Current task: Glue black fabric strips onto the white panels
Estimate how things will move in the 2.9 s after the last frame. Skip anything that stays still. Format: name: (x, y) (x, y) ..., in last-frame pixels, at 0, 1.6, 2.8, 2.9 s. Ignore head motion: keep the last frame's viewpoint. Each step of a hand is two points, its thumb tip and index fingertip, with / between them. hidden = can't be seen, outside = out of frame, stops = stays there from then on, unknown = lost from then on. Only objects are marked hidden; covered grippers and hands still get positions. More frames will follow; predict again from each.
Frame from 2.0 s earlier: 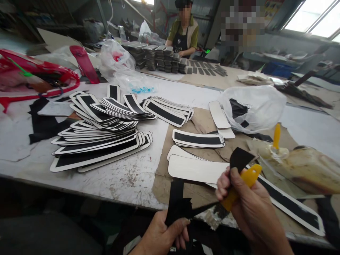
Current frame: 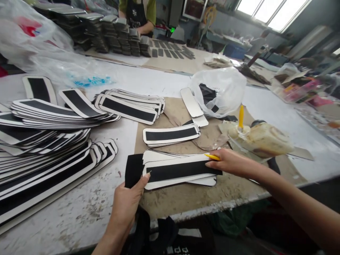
bundle of black fabric strips: (134, 174) (134, 175) (120, 191) (122, 194)
yellow-handled glue brush: (217, 159) hidden (246, 193) (245, 191)
black fabric strip: (182, 170) (177, 171) (186, 185) (187, 185)
white rounded panel: (181, 171) (181, 171) (186, 187) (188, 187)
left hand: (150, 174)/(146, 178) (151, 177)/(137, 191) (144, 193)/(140, 187) (147, 194)/(141, 187)

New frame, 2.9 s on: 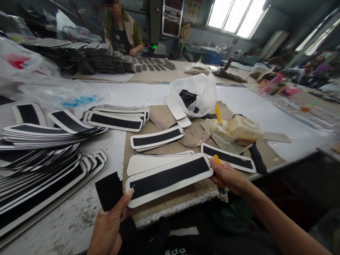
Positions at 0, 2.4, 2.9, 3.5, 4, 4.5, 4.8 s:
bundle of black fabric strips: (110, 194) hidden (134, 219) (101, 191) (92, 195) (101, 188) (97, 186)
yellow-handled glue brush: (219, 174) hidden (209, 174) (208, 180) (208, 173) (209, 167) (206, 169)
black fabric strip: (170, 177) hidden (162, 175) (162, 178) (162, 175) (166, 178) (161, 177)
white rounded panel: (170, 178) hidden (161, 176) (162, 179) (163, 175) (166, 179) (161, 178)

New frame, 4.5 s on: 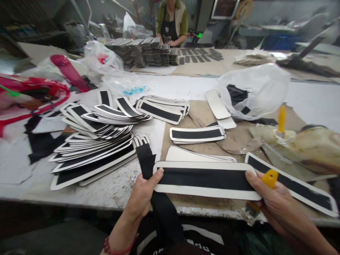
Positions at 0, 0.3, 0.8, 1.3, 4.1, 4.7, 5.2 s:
bundle of black fabric strips: (148, 167) (145, 164) (149, 159) (150, 128) (205, 184) (258, 209) (261, 203)
yellow-handled glue brush: (265, 186) (257, 185) (263, 171) (235, 126) (309, 238) (320, 249) (333, 245)
black fabric strip: (205, 178) (197, 175) (197, 169) (190, 135) stops
white rounded panel: (206, 180) (196, 177) (197, 171) (190, 136) stops
left hand: (163, 170)/(163, 163) (164, 166)/(159, 160) (167, 163)/(164, 158) (164, 132)/(162, 135) (223, 202)/(212, 201) (282, 232)/(264, 232) (290, 235)/(277, 218)
right hand: (244, 173)/(246, 183) (250, 164)/(249, 183) (246, 154)/(243, 165) (221, 121)/(225, 129) (281, 227)/(297, 235) (291, 221)/(276, 222) (303, 222)/(294, 226)

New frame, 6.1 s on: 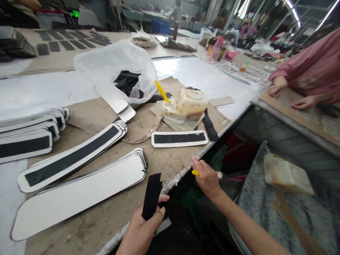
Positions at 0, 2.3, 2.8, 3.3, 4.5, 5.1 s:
bundle of black fabric strips: (152, 197) hidden hidden outside outside outside
yellow-handled glue brush: (202, 174) (176, 90) (167, 103) hidden (110, 170) (126, 205)
white rounded panel: (85, 195) (85, 195) (89, 190) (93, 186) (92, 193) (100, 194)
right hand: (193, 165)/(191, 157) (168, 90)/(172, 93) (160, 104)/(163, 104) unknown

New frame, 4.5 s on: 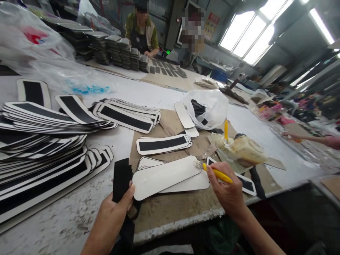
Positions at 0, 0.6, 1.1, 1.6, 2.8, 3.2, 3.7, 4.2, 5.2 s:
bundle of black fabric strips: (122, 181) (131, 178) (143, 208) (155, 215) (153, 223) (139, 237) (120, 182) (126, 180) (130, 178)
yellow-handled glue brush: (215, 172) (259, 202) (171, 206) hidden (190, 212) (250, 187) (165, 172) (158, 172) (210, 172)
white rounded panel: (167, 176) (177, 182) stops
black fabric strip: hidden hidden hidden hidden (171, 204) (229, 217) (171, 190) (168, 187) (172, 179)
left hand: (136, 187)/(131, 199) (145, 183)/(140, 185) (155, 215)/(161, 250) (173, 225)/(176, 254) (172, 231)/(175, 236) (152, 246)/outside (137, 186)/(134, 190) (139, 182)/(137, 189) (144, 183)/(136, 190)
right hand: (210, 169)/(209, 170) (246, 192)/(244, 192) (153, 216)/(157, 217) unknown

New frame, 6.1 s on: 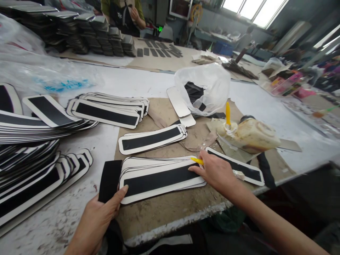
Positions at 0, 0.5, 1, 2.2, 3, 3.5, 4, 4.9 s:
bundle of black fabric strips: (110, 183) (98, 189) (83, 197) (79, 224) (83, 221) (85, 215) (89, 215) (93, 225)
yellow-handled glue brush: (211, 166) (213, 174) (221, 176) (228, 200) (230, 204) (221, 201) (223, 212) (215, 214)
white rounded panel: (162, 179) (163, 180) (160, 185) (160, 205) (168, 209) (162, 207) (163, 212) (153, 213)
black fabric strip: (161, 178) (164, 179) (159, 183) (160, 202) (167, 207) (161, 206) (163, 210) (154, 212)
right hand: (192, 166)/(199, 162) (204, 166)/(201, 161) (199, 167)/(201, 162) (208, 185)/(216, 190) (210, 191)/(214, 194) (203, 191)/(211, 198) (202, 201)/(210, 210) (196, 201)/(205, 210)

